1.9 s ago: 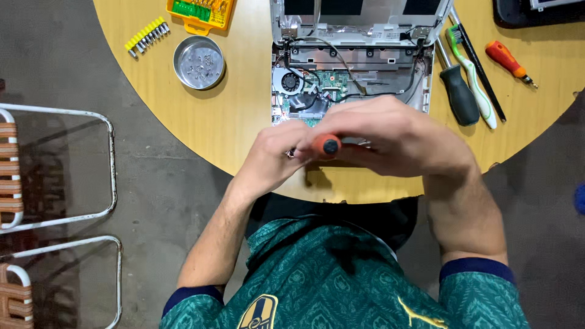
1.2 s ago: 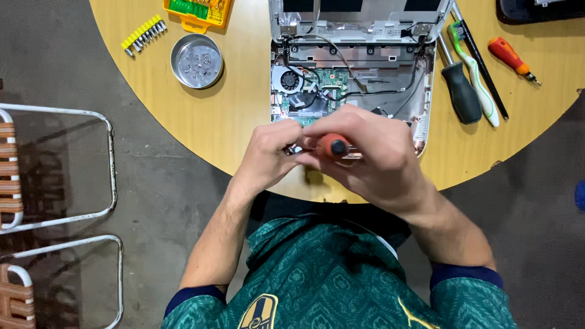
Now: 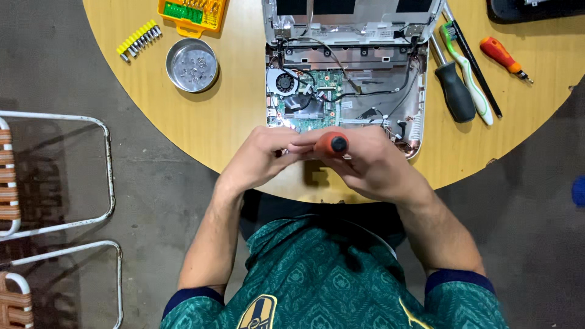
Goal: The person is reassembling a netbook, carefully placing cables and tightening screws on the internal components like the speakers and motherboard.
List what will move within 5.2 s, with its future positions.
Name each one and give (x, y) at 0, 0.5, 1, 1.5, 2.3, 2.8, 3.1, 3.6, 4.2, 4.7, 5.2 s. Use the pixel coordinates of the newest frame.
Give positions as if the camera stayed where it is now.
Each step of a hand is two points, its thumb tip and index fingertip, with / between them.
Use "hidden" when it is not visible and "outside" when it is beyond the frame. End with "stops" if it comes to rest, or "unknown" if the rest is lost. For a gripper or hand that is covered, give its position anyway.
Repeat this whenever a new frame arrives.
long red-handled screwdriver: (328, 145) (312, 138) (332, 129) (404, 98) (466, 123) (430, 120) (430, 120) (430, 120) (430, 120) (430, 120) (425, 127)
left hand: (311, 152)/(309, 152) (314, 153)/(297, 149) (315, 158)/(307, 142) (313, 165)/(310, 151) (409, 160)/(410, 158) (470, 153)/(469, 148) (493, 165)/(485, 161) (504, 152)/(501, 145) (494, 157)/(488, 154) (480, 165)/(476, 161) (410, 243)/(396, 228)
right hand: (309, 149)/(299, 145) (306, 153)/(307, 146) (313, 142)/(309, 138) (344, 126)/(342, 117) (461, 146)/(484, 118) (460, 145)/(469, 135) (504, 155)/(503, 153) (544, 82)/(550, 80) (543, 75)/(545, 74) (526, 127)/(527, 130) (434, 163)/(442, 167)

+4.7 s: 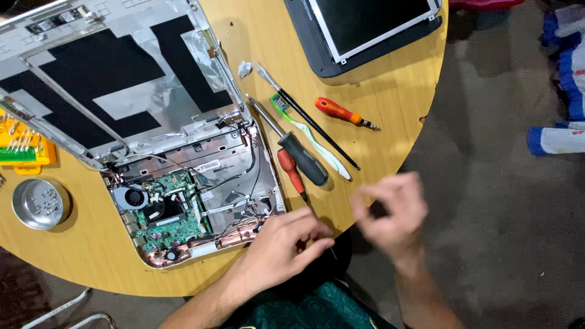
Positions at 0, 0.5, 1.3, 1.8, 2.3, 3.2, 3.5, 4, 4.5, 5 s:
long red-handled screwdriver: (299, 185) (303, 183) (202, 249) (190, 271) (159, 300) (128, 307) hidden hidden hidden hidden
left hand: (331, 240)/(331, 233) outside/(283, 307) (141, 279)/(131, 275) (139, 274)/(137, 272) (124, 281)/(122, 271) (149, 279)/(148, 276) (134, 280)/(139, 280) (149, 262)/(143, 256) (149, 267)/(140, 267) (120, 296)/(131, 287)
right hand: (370, 185)/(369, 190) (320, 217)/(326, 220) (146, 266)/(158, 268) (143, 275)/(149, 276) (133, 293)/(120, 297) outside/(45, 326) outside outside outside outside

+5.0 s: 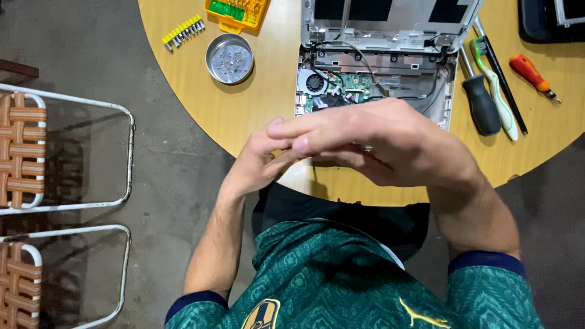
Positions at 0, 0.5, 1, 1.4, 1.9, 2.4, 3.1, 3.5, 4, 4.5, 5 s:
long red-handled screwdriver: hidden (315, 151) (306, 132) (334, 121) (336, 103) (401, 86) outside outside outside outside outside
left hand: (303, 149)/(309, 147) (326, 156)/(310, 149) (318, 146)/(302, 150) (324, 149)/(321, 139) (315, 157)/(310, 131) (328, 162)/(329, 149) (460, 133)/(454, 129) (549, 91)/(547, 93) (569, 84)/(563, 95) (554, 87)/(553, 87) (491, 166)/(488, 162)
right hand: (319, 149)/(296, 138) (308, 158)/(307, 141) (315, 146)/(309, 137) (315, 140)/(319, 137) (316, 132)/(314, 129) (356, 126)/(353, 108) (547, 153)/(545, 142) (584, 169)/(573, 159) outside/(580, 157) outside/(582, 160) (554, 172)/(550, 160)

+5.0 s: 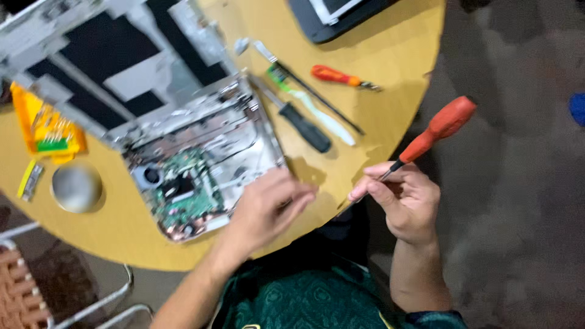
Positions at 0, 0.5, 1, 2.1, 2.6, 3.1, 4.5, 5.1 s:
long red-handled screwdriver: (415, 149) (321, 158) (301, 166) (286, 161) stops
small round speaker: (189, 229) (189, 229) (189, 229) (190, 230) (184, 231) (178, 223) (188, 231) (188, 231)
left hand: (316, 199)/(313, 194) (234, 257)/(230, 255) (175, 237)/(170, 233) (178, 232)/(172, 235) (168, 229)/(170, 230) (171, 223)/(167, 227) (246, 214)/(246, 216) (265, 205)/(258, 205)
right hand: (372, 182)/(367, 169) (337, 186)/(334, 171) (322, 190)/(321, 173) (187, 231)/(206, 222) (183, 222)/(194, 212) (177, 226)/(172, 219) (278, 198)/(281, 198) (278, 194)/(290, 195)

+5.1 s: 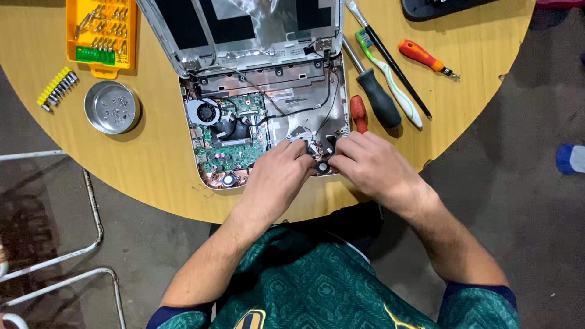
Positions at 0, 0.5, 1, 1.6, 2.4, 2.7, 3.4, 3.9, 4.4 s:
small round speaker: (323, 167) (325, 159) (321, 143) (324, 146) (325, 165) stops
left hand: (314, 170)/(306, 170) (315, 161)/(311, 161) (309, 143)/(311, 146) (310, 149)/(314, 149) (312, 168)/(308, 162) (306, 170)/(303, 165) (316, 168)/(311, 164) (314, 165)/(308, 169) (313, 164)/(305, 170)
right hand: (332, 162)/(342, 166) (332, 154)/(335, 148) (331, 140)/(335, 140) (334, 145)/(338, 142) (337, 160)/(337, 169) (336, 164)/(336, 172) (332, 181)/(326, 172) (333, 180)/(328, 168) (336, 162)/(340, 160)

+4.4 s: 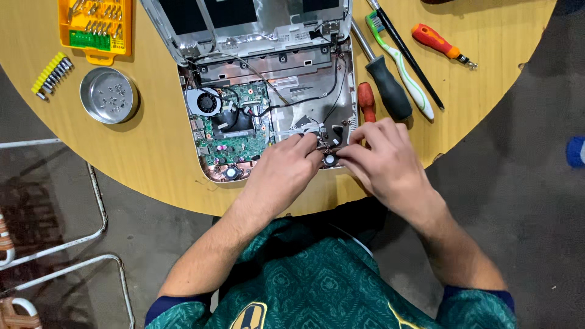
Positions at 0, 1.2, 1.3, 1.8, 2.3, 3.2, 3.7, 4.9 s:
left hand: (317, 158)/(309, 164) (313, 166)/(312, 164) (312, 166)/(312, 164) (313, 164)/(313, 163) (296, 170)/(302, 167) (311, 174)/(316, 163) (312, 179)/(313, 170) (218, 171)/(211, 176)
right hand: (342, 156)/(346, 154) (337, 161)/(345, 156) (337, 159)/(343, 156) (349, 162)/(351, 158) (345, 170)/(347, 168) (338, 174)/(337, 161) (328, 176)/(325, 162) (245, 168)/(249, 166)

